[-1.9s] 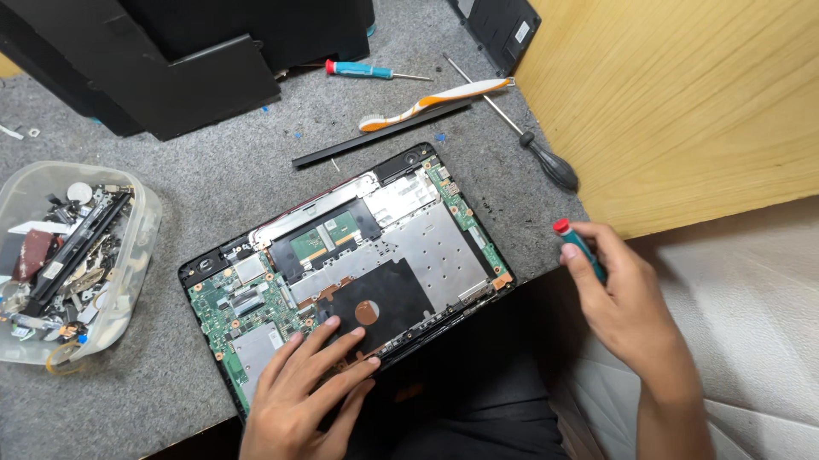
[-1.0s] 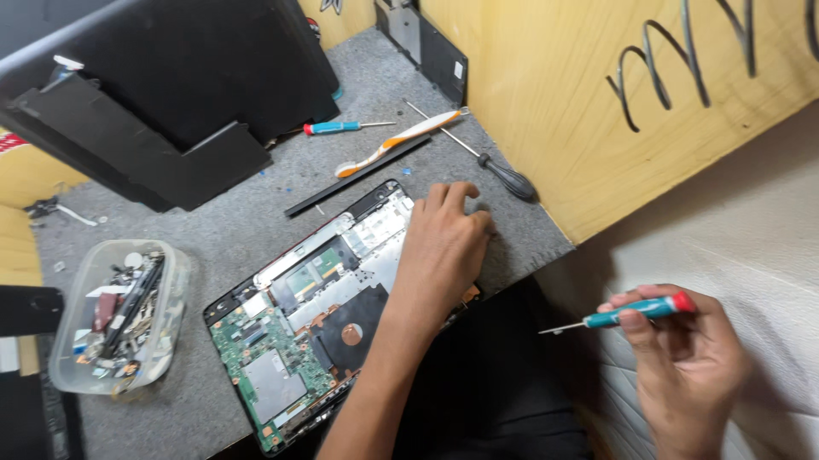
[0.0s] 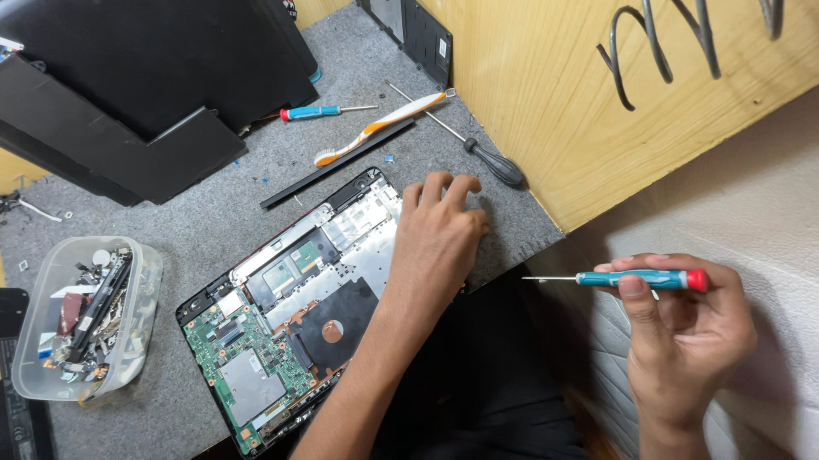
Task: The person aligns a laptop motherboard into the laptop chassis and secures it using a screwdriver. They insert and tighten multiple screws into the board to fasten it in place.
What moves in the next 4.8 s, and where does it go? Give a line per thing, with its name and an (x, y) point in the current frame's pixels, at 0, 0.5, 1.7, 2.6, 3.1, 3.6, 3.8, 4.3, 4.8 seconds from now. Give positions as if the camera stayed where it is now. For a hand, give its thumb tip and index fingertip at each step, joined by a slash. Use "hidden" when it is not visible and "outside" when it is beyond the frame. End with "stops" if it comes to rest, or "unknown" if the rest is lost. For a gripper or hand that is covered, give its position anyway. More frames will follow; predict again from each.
teal screwdriver with red cap: (627, 279) (648, 268) (625, 278) (602, 301) (580, 317) (558, 315) (532, 300) (358, 358) (314, 370)
tiny screw: hidden hidden (489, 279) (472, 306) (460, 310) (434, 324) (425, 309) hidden hidden
left hand: (480, 224)/(476, 230) (497, 251)/(497, 249) (479, 272)/(480, 273) (462, 297)/(465, 298) (454, 311)/(455, 305) (425, 328)/(431, 317) (399, 343)/(387, 292) (243, 397)/(224, 379) (238, 397)/(230, 379)
right hand: (625, 276)/(660, 269) (672, 263)/(691, 256) (639, 274)/(668, 262) (626, 298)/(645, 281) (578, 319)/(619, 304) (553, 316)/(600, 296) (538, 301)/(566, 275) (352, 367)/(369, 339) (303, 381)/(314, 356)

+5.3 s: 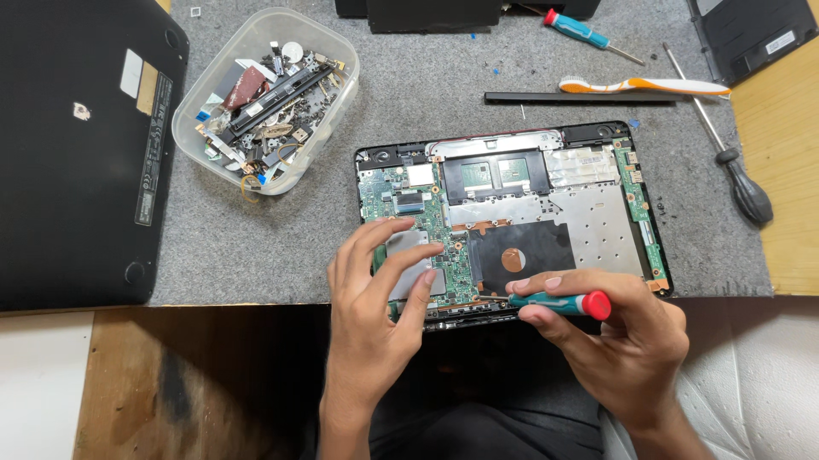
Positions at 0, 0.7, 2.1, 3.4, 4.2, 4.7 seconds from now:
teal screwdriver with red cap: (550, 303) hidden (560, 271) (586, 296) (607, 304) (672, 345)
tiny screw: hidden hidden (484, 297) (487, 304) (496, 308) (519, 338)
left hand: (431, 271)/(438, 252) (550, 290)/(584, 275) (462, 305)/(467, 285) (484, 315)/(484, 311) (491, 309)/(489, 312) (513, 334)/(519, 342)
right hand: (521, 313)/(555, 292) (533, 283)/(545, 273) (553, 273)/(558, 254) (591, 307)/(613, 301) (616, 308)/(622, 294) (718, 362)/(704, 322)

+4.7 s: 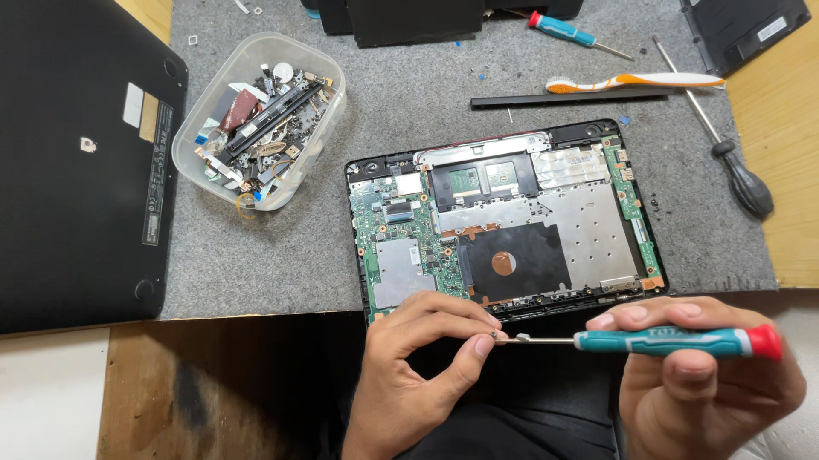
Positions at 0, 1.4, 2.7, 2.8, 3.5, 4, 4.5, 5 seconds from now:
teal screwdriver with red cap: (650, 341) (665, 368) (622, 317) (616, 298) (498, 223) (489, 224) (467, 221) (469, 226)
tiny screw: (498, 339) (505, 355) (508, 321) (507, 311) (442, 244) (436, 245) hidden hidden
left hand: (492, 335)/(498, 342) (499, 357)/(502, 356) (502, 327)/(503, 320) (504, 315)/(509, 308) (434, 291)/(428, 256) (431, 292)/(427, 256) (416, 265)/(424, 222) (396, 250)/(394, 213)
right hand: (690, 357)/(685, 317) (692, 391)/(696, 347) (619, 331)/(645, 308) (605, 310)/(617, 275) (486, 229)/(494, 205) (478, 231)/(484, 208) (444, 238)/(459, 217) (445, 241)/(456, 218)

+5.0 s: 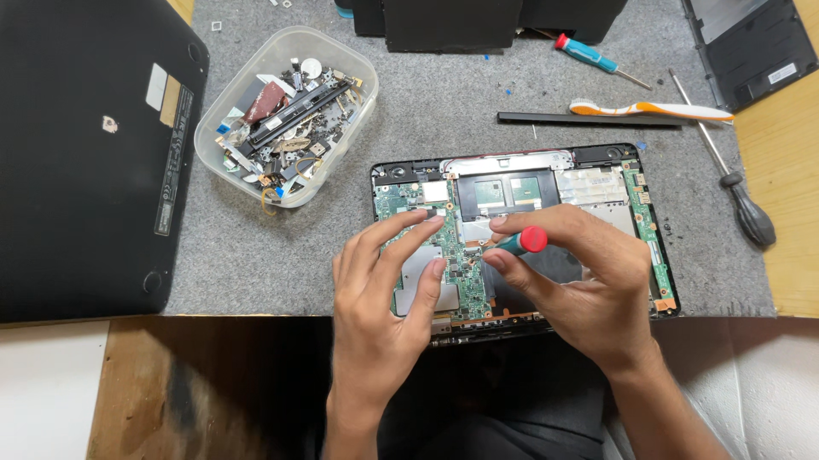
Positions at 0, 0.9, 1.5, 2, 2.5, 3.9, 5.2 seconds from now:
teal screwdriver with red cap: (514, 244) (526, 241) hidden hidden hidden (640, 302) (559, 296)
tiny screw: hidden hidden hidden hidden hidden (533, 319) (498, 312)
left hand: (438, 263)/(438, 226) (503, 263)/(525, 223) (530, 250)/(548, 219) (504, 242)/(550, 224) (512, 247)/(556, 239) (526, 321)/(529, 316) (475, 300)/(480, 271)
right hand: (488, 257)/(502, 234) (505, 251)/(524, 242) (506, 244)/(518, 232) (506, 265)/(507, 220) (509, 270)/(517, 239) (646, 307)/(651, 256) (540, 303)/(561, 250)

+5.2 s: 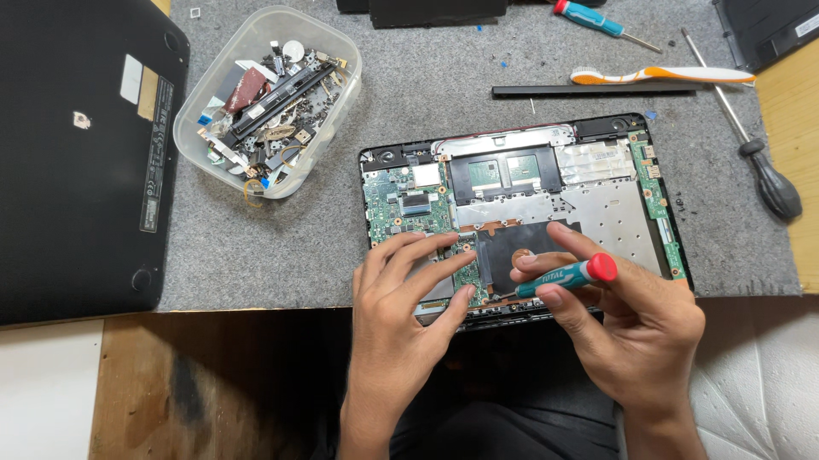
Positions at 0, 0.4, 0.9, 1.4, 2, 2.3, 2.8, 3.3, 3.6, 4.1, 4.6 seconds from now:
teal screwdriver with red cap: (557, 280) (557, 279) (551, 290) (551, 296) (534, 297) hidden hidden hidden hidden hidden hidden
left hand: (469, 287)/(473, 256) (469, 287)/(473, 256) (470, 288)/(471, 258) (470, 287)/(472, 259) (550, 309)/(601, 303) (527, 290)/(578, 285) (528, 294)/(586, 304) (545, 289)/(593, 293) (559, 292)/(612, 305) (527, 262)/(583, 280) (534, 291)/(584, 303)
right hand: (536, 288)/(558, 230) (535, 290)/(556, 232) (527, 301)/(545, 247) (524, 306)/(539, 259) (525, 297)/(539, 288) (527, 308)/(520, 275) (506, 317)/(519, 252) (527, 311)/(546, 280) (527, 312)/(537, 265) (516, 298)/(524, 274) (550, 319)/(523, 271)

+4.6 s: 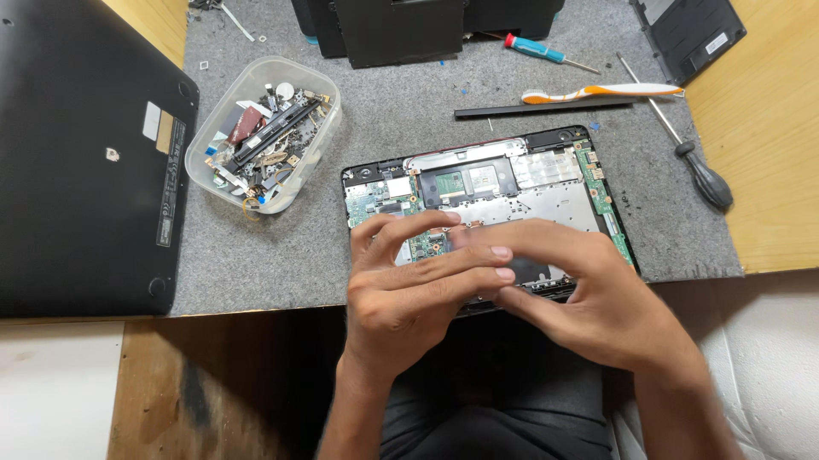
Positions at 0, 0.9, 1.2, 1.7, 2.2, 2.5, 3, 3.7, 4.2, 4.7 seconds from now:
left hand: (465, 261)/(506, 269) (460, 264)/(484, 263) (451, 261)/(489, 272) (477, 257)/(515, 261) (460, 256)/(485, 254) (470, 266)/(501, 266) (467, 261)/(498, 253) (476, 295)/(511, 299) (480, 278)/(505, 281) (477, 277)/(502, 281)
right hand: (488, 289)/(464, 251) (472, 288)/(470, 260) (474, 291)/(465, 271) (481, 273)/(500, 272) (466, 286)/(469, 280) (473, 290)/(470, 280) (463, 289)/(498, 277) (458, 321)/(452, 275) (470, 294)/(497, 289) (474, 302)/(464, 288)

